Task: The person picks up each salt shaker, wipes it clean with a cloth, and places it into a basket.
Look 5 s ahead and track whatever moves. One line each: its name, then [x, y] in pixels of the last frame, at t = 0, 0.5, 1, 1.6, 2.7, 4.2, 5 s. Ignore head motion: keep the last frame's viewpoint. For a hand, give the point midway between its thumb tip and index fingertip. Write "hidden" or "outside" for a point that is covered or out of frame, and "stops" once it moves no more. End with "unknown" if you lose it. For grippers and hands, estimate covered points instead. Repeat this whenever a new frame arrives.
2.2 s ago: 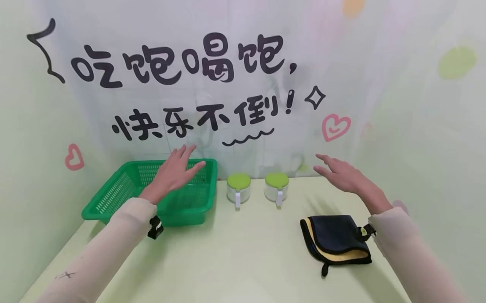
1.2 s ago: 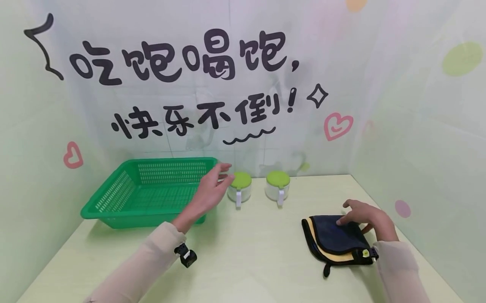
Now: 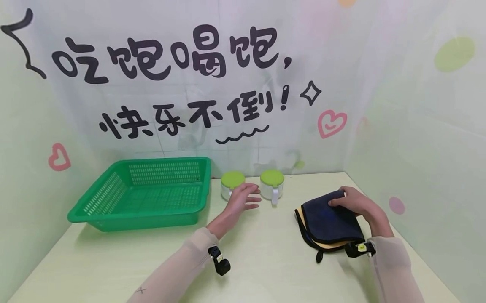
salt shaker with green lid and white handle: [272, 184] [272, 184] [272, 184] [273, 184] [266, 178] [250, 180] [249, 178]
folded dark blue and yellow cloth: [330, 221] [331, 216] [336, 206] [336, 203] [336, 198] [296, 207] [278, 217]
left hand: [250, 186] [260, 191] [268, 194] [276, 192] [258, 184] [237, 190] [239, 189]
right hand: [325, 201] [327, 189] [328, 182] [331, 177] [332, 171] [281, 172] [252, 187]

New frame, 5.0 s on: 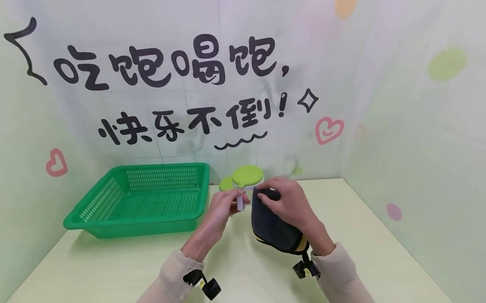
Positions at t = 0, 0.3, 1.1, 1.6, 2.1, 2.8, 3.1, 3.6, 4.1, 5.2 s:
folded dark blue and yellow cloth: [277, 221] [274, 224] [269, 231] [270, 230] [271, 227] [273, 232] [274, 231] [273, 226] [275, 228] [274, 223]
right hand: [251, 192] [245, 196] [242, 204] [243, 199] [246, 196] [246, 204] [246, 203] [247, 195] stops

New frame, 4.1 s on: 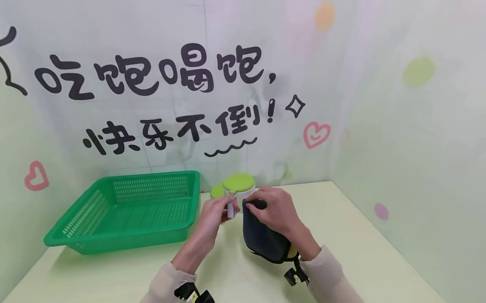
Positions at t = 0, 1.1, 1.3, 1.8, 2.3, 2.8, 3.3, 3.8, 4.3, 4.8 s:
folded dark blue and yellow cloth: [267, 232] [266, 228] [267, 227] [270, 231] [274, 233] [271, 225] [273, 225] [274, 232] [273, 226] [272, 221]
right hand: [240, 204] [241, 200] [242, 198] [242, 204] [245, 206] [245, 198] [248, 196] [245, 206] [247, 198] [250, 191]

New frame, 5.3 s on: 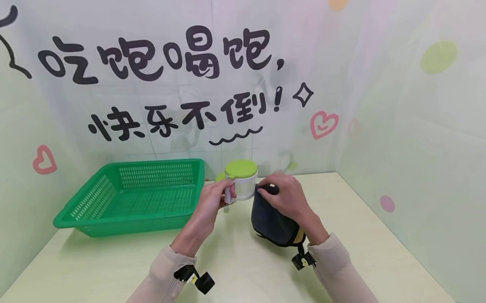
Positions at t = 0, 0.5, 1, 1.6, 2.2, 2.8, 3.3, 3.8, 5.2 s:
right hand: [252, 188] [250, 194] [255, 187] [258, 180] [255, 186] [257, 179] [255, 183] [258, 180] [258, 179]

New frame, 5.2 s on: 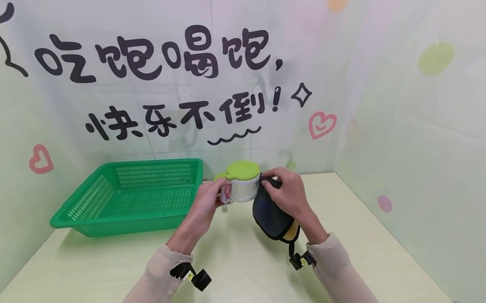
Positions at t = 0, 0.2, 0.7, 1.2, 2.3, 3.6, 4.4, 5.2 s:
salt shaker with green lid and white handle: [243, 181] [241, 180] [244, 183] [243, 183] [243, 182] [245, 184] [246, 185] [251, 186]

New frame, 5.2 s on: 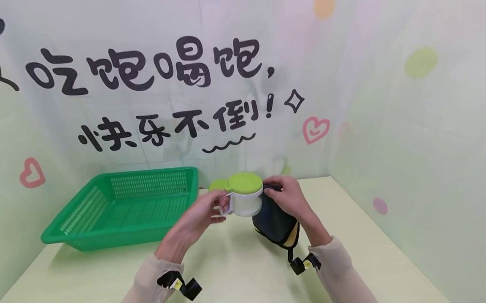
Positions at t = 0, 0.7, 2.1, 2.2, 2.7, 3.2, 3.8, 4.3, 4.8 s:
salt shaker with green lid and white handle: [245, 194] [244, 196] [249, 211] [250, 212] [253, 216] [250, 211] [243, 203] [234, 199] [174, 183]
folded dark blue and yellow cloth: [276, 217] [274, 218] [271, 226] [271, 227] [265, 239] [252, 243] [259, 232] [271, 214] [271, 207]
left hand: [219, 198] [217, 201] [214, 206] [215, 207] [218, 209] [214, 205] [207, 200] [198, 199] [148, 189]
right hand: [255, 186] [255, 187] [246, 189] [246, 189] [242, 193] [243, 202] [245, 200] [259, 181] [264, 177]

